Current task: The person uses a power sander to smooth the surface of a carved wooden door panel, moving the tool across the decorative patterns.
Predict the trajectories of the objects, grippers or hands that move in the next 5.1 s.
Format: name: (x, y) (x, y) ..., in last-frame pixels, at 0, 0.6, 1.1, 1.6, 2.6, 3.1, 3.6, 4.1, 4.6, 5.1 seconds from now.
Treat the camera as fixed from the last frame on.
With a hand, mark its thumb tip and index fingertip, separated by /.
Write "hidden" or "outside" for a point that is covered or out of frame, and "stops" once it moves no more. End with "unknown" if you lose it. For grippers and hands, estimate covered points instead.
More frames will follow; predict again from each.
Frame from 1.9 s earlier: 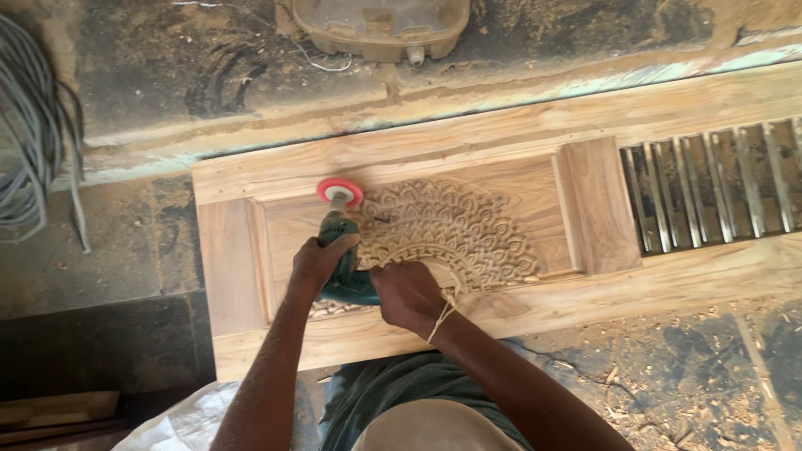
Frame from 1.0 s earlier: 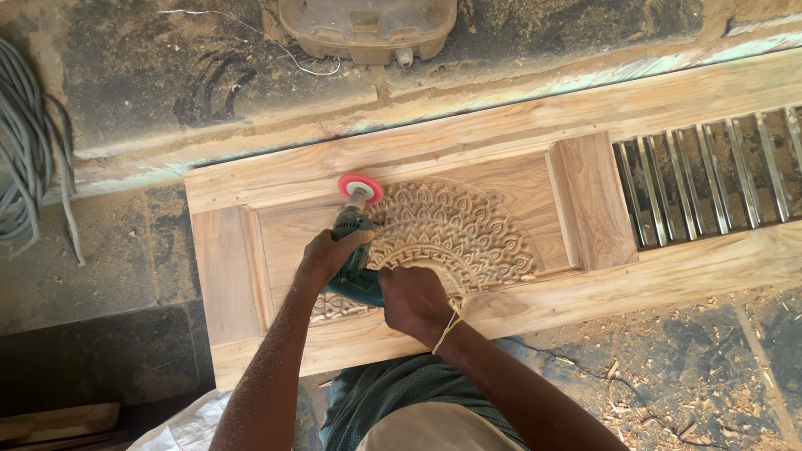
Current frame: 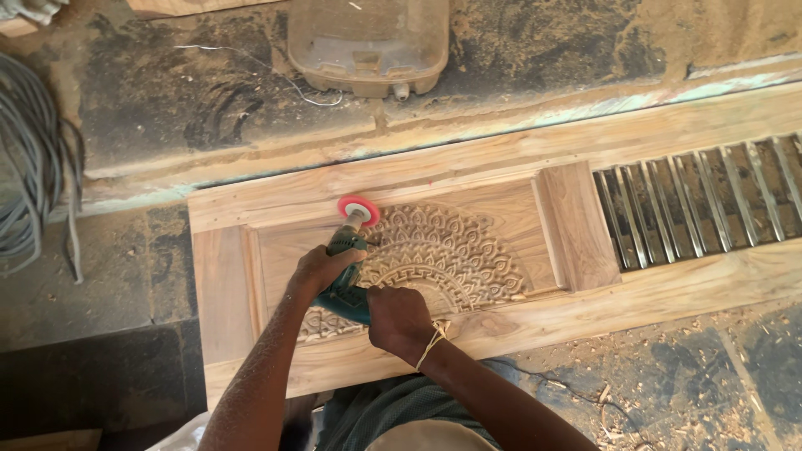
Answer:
green power drill with red sanding wheel: (342, 269) (343, 272) (346, 254) (327, 245) (292, 229) (310, 250) (299, 272) (287, 275) (284, 271) (277, 273)
left hand: (363, 255)/(347, 267) (364, 258)/(344, 261) (358, 235)/(346, 246) (311, 216)/(311, 222) (295, 212)/(297, 217) (316, 232)/(310, 246) (307, 259)/(298, 274) (297, 259)/(290, 276) (298, 255)/(293, 269) (293, 258)/(287, 270)
right hand: (379, 321)/(379, 307) (374, 326)/(377, 313) (381, 286)/(379, 277) (351, 171)/(347, 160) (347, 249)/(334, 240) (355, 276)/(344, 266) (352, 298)/(338, 288) (336, 308)/(325, 295) (323, 310)/(318, 301) (308, 323)/(309, 308)

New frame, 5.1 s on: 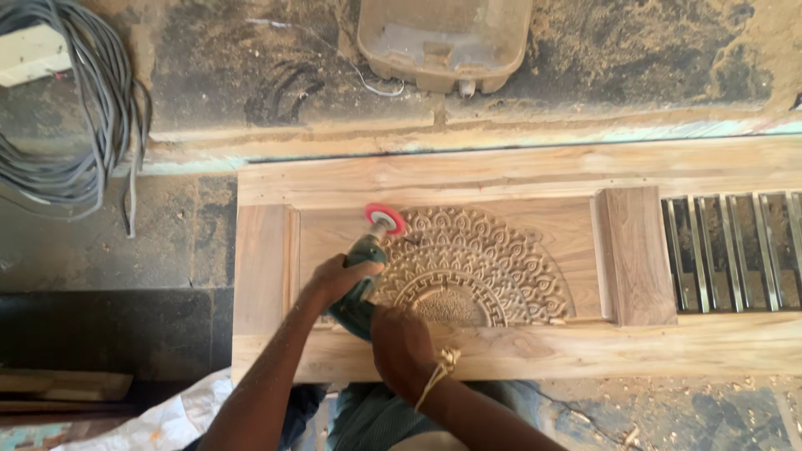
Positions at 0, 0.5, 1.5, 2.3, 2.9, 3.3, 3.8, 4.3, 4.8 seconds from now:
green power drill with red sanding wheel: (360, 281) (376, 272) (347, 265) (366, 265) (462, 255) (459, 262) (471, 258) (471, 259) (481, 242)
left hand: (378, 268)/(365, 275) (387, 252)/(376, 262) (367, 252)/(351, 258) (389, 250)/(350, 257) (462, 240)/(459, 235) (464, 240)/(454, 242) (479, 235)/(467, 233) (480, 234)/(470, 234) (486, 218)/(469, 224)
right hand: (387, 341)/(389, 325) (413, 319)/(410, 304) (361, 321)/(367, 306) (413, 303)/(408, 282) (440, 292)/(444, 293) (438, 304)/(438, 302) (451, 301)/(452, 300) (452, 303)/(452, 302) (483, 290)/(481, 288)

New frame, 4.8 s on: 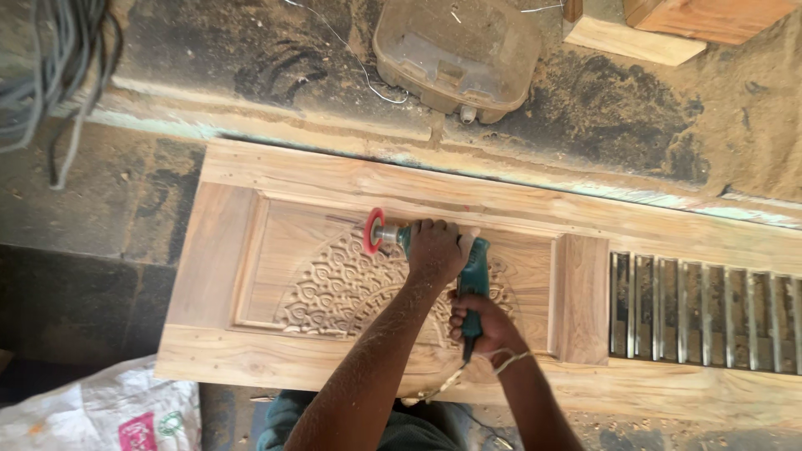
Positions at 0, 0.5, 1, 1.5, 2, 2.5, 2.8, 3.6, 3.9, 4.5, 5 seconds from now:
green power drill with red sanding wheel: (461, 254) (471, 239) (490, 265) (373, 279) (382, 265) (383, 260) (379, 266) (375, 262) (383, 274) (370, 265) (414, 268)
left hand: (472, 232)/(452, 234) (476, 212)/(457, 216) (503, 245)/(495, 242) (399, 271)/(373, 255) (404, 251)/(369, 243) (411, 249)/(393, 245) (406, 259)/(389, 244) (399, 246)/(368, 246) (411, 260)/(378, 252) (390, 246)/(364, 247) (437, 249)/(407, 246)
right hand: (456, 301)/(453, 299) (462, 283)/(468, 285) (452, 299)/(454, 306) (401, 332)/(402, 303) (412, 316)/(410, 293) (403, 312)/(407, 295) (390, 324)/(402, 298) (397, 308)/(403, 291) (397, 327)/(406, 310) (393, 309)/(398, 300) (435, 308)/(441, 297)

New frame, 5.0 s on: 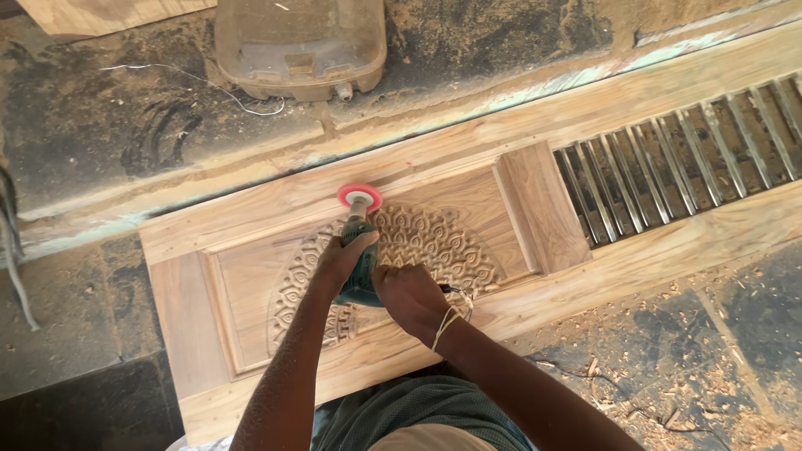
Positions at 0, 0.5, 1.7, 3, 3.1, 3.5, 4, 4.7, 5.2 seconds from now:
green power drill with red sanding wheel: (360, 262) (354, 259) (428, 283) (351, 259) (355, 263) (355, 263) (444, 220) (447, 219) (451, 216)
left hand: (372, 235)/(353, 244) (370, 234)/(362, 243) (448, 275)/(425, 267) (375, 244)/(359, 246) (378, 249)/(360, 255) (379, 248)/(362, 254) (462, 193)/(438, 206) stops
right hand: (391, 289)/(391, 276) (381, 294)/(381, 280) (469, 344)/(467, 313) (380, 306)/(380, 294) (376, 311)/(378, 300) (377, 308)/(381, 295) (458, 252)/(439, 263) (460, 237)/(452, 258) (466, 230)/(464, 251)

